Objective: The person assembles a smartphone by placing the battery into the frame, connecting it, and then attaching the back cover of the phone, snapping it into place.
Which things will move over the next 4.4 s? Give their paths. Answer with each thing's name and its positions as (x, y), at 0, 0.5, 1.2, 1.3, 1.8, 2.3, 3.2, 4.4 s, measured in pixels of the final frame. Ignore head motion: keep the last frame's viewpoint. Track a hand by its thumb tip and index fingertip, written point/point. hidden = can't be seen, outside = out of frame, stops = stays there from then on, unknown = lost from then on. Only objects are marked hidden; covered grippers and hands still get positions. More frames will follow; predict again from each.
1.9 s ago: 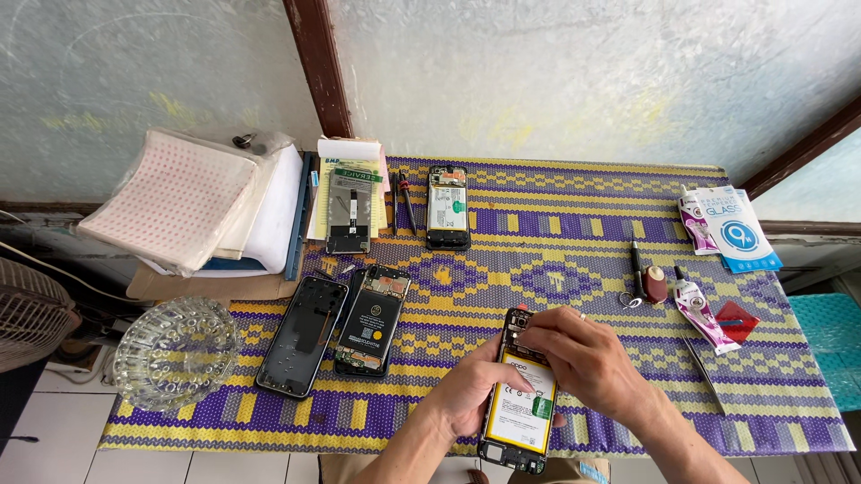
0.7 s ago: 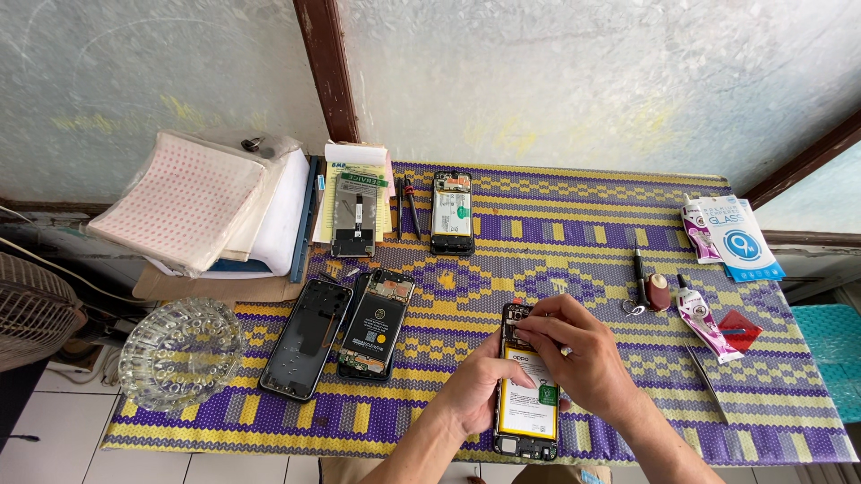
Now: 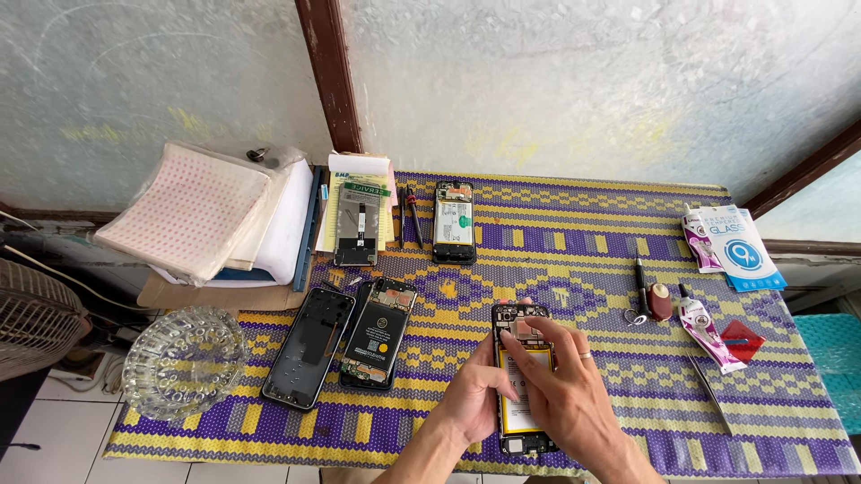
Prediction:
opened phone with yellow-edged battery: (525, 379) (523, 376) (534, 375) (535, 375) (532, 372) (527, 372) (520, 368) (481, 374)
black-handled precision tool: (640, 285) (640, 285) (640, 285) (640, 285) (640, 285) (640, 285) (640, 285) (530, 261)
left hand: (514, 401)/(528, 311) (523, 411)/(524, 298) (537, 428)/(546, 311) (539, 427)/(546, 311) (535, 422)/(543, 308) (488, 337)/(535, 310) (488, 329)/(525, 303) (480, 335)/(476, 311)
right hand: (530, 369)/(505, 339) (527, 379)/(505, 344) (520, 404)/(524, 365) (525, 403)/(526, 366) (516, 402)/(520, 359) (529, 386)/(509, 364) (506, 380)/(506, 357) (537, 276)/(534, 276)

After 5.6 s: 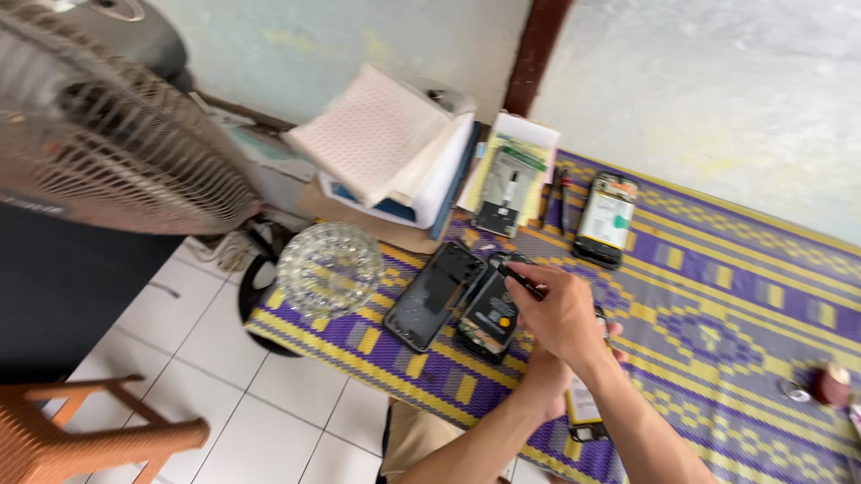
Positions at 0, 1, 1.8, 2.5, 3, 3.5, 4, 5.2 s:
opened phone with yellow-edged battery: (587, 383) (616, 386) (355, 371) (335, 385) (357, 377) (529, 393) (583, 396) (589, 388)
black phone back cover: (435, 296) (435, 296) (433, 293) (435, 289) (469, 265) (710, 295) (714, 298) (719, 302)
phone midframe with black plate: (435, 296) (435, 296) (433, 293) (435, 289) (470, 265) (710, 295) (715, 298) (722, 302)
black-handled precision tool: (523, 281) (689, 368) (689, 377) stops
left hand: (587, 344)/(574, 331) (640, 381)/(640, 322) (346, 349)/(325, 305) (329, 365)/(301, 324) (348, 359)/(324, 319) (538, 379)/(528, 323) (595, 375)/(583, 324) (604, 368)/(593, 318)
right hand: (518, 293)/(516, 273) (687, 380)/(698, 373) (441, 342)/(425, 324) (422, 323)/(385, 299) (460, 295)/(426, 263) (690, 335)/(674, 264) (700, 338)/(683, 258) (741, 335)/(729, 332)

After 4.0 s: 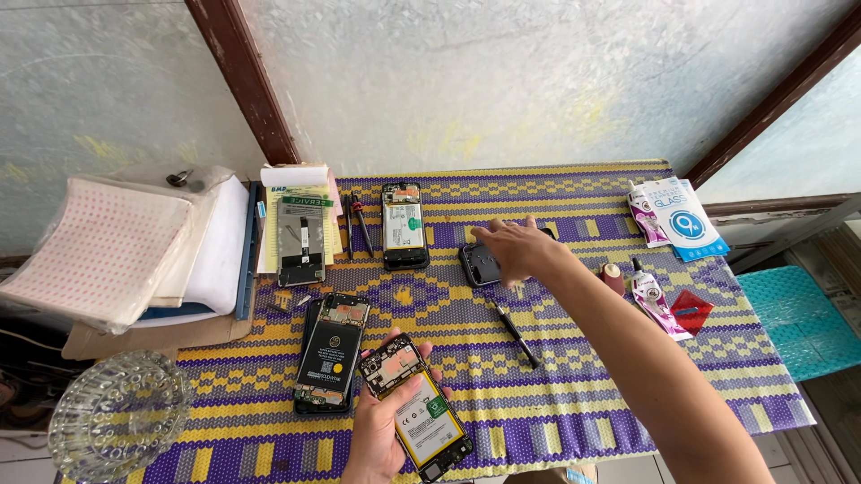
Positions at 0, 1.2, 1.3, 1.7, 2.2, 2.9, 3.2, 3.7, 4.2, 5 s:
opened phone with yellow-edged battery: (417, 409) (416, 399) (418, 397) (458, 332) (464, 309) (454, 350) (448, 375) (452, 403) (457, 390) (429, 342)
phone midframe with black plate: (509, 257) (512, 258) (512, 258) (516, 256) (521, 256) (513, 281) (503, 294) (540, 326) (554, 302) (431, 336)
left hand: (417, 384)/(398, 339) (419, 375)/(401, 331) (421, 372)/(402, 328) (461, 314)/(447, 270) (472, 294)/(463, 272) (460, 334)/(470, 292) (457, 359)/(467, 324) (460, 384)/(475, 330) (475, 378)/(462, 311) (372, 308)/(418, 279)
right hand: (509, 297)/(471, 236) (535, 279)/(528, 280) (532, 283)/(527, 281) (534, 283)/(529, 281) (543, 284)/(533, 287) (551, 307)/(534, 304) (525, 327)/(519, 318) (548, 395)/(509, 289) (554, 329)/(529, 276) (415, 379)/(453, 337)

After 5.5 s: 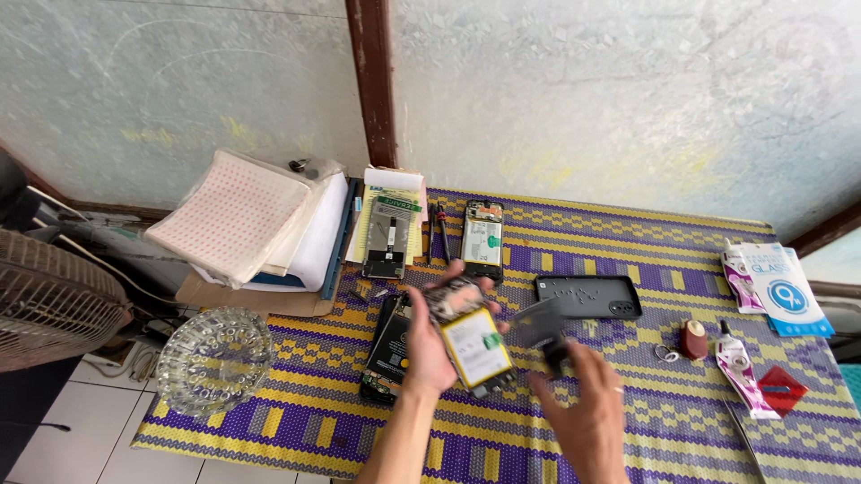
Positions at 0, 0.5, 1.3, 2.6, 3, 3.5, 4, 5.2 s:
opened phone with yellow-edged battery: (470, 336) (484, 344) (520, 370) (520, 371) (521, 370) (522, 368) (522, 365) (517, 357)
phone midframe with black plate: (549, 347) (524, 407) stops
black-handled precision tool: (584, 369) (581, 365) (564, 371) (561, 369) (560, 368) (561, 368) (564, 367) (560, 334)
left hand: (414, 295)/(462, 272) (448, 303)/(475, 283) (534, 342)/(528, 305) (534, 337)/(531, 306) (534, 336)/(531, 305) (535, 335)/(533, 306) (538, 337)/(534, 306) (541, 337)/(542, 308)
right hand: (531, 390)/(566, 347) (566, 367)/(588, 360) (543, 378)/(553, 356) (541, 373)/(549, 354) (540, 372)/(549, 353) (541, 374)/(551, 354) (546, 372)/(553, 351) (567, 354)/(565, 337)

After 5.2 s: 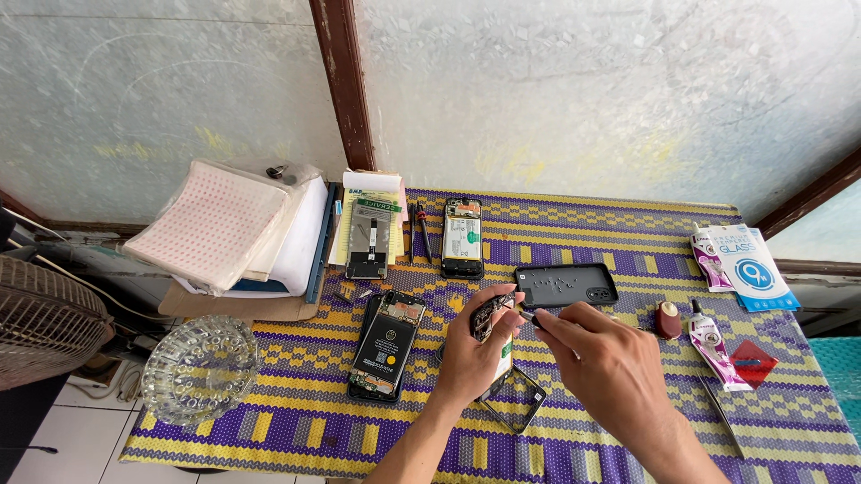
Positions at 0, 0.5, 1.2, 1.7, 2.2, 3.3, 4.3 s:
right hand: (540, 338)/(538, 321) (529, 353)/(540, 311) (534, 333)/(540, 305) (552, 332)/(546, 317) (541, 325)/(559, 333) (534, 318)/(560, 339) (533, 319)/(555, 337)

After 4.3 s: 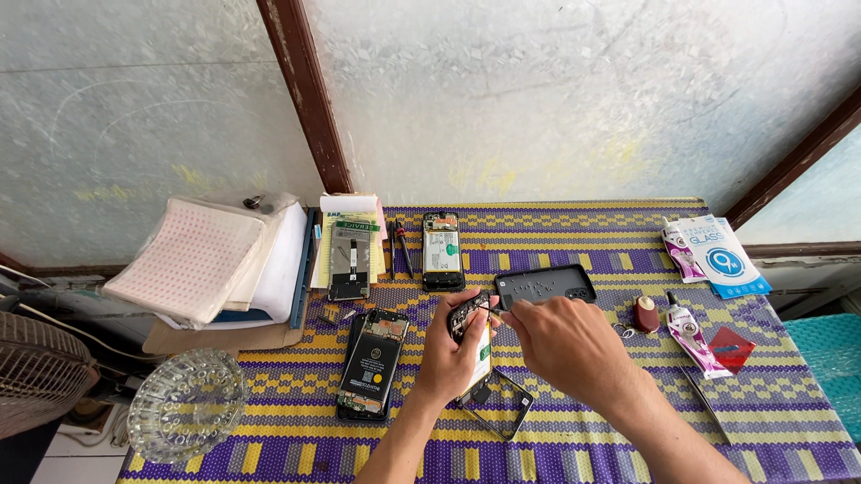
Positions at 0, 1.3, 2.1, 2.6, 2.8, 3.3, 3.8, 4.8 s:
opened phone with yellow-edged battery: (472, 347) (494, 377) (484, 367) (475, 356) (477, 355) (480, 355) (385, 321) (458, 361)
phone midframe with black plate: (486, 395) (486, 395) (486, 395) (486, 395) (486, 395) (486, 395) (453, 380) (370, 351)
black-handled precision tool: (503, 313) (626, 343) stops
left hand: (484, 324)/(482, 302) (513, 350)/(501, 303) (496, 335)/(485, 290) (469, 317)/(465, 288) (468, 317)/(469, 288) (486, 320)/(468, 284) (373, 310)/(379, 284) (458, 349)/(465, 319)
right hand: (505, 324)/(529, 340) (522, 333)/(515, 315) (509, 333)/(506, 292) (492, 374)/(473, 368) (493, 373)/(474, 364) (495, 373)/(477, 364) (499, 403)/(501, 405) (461, 417)/(458, 403)

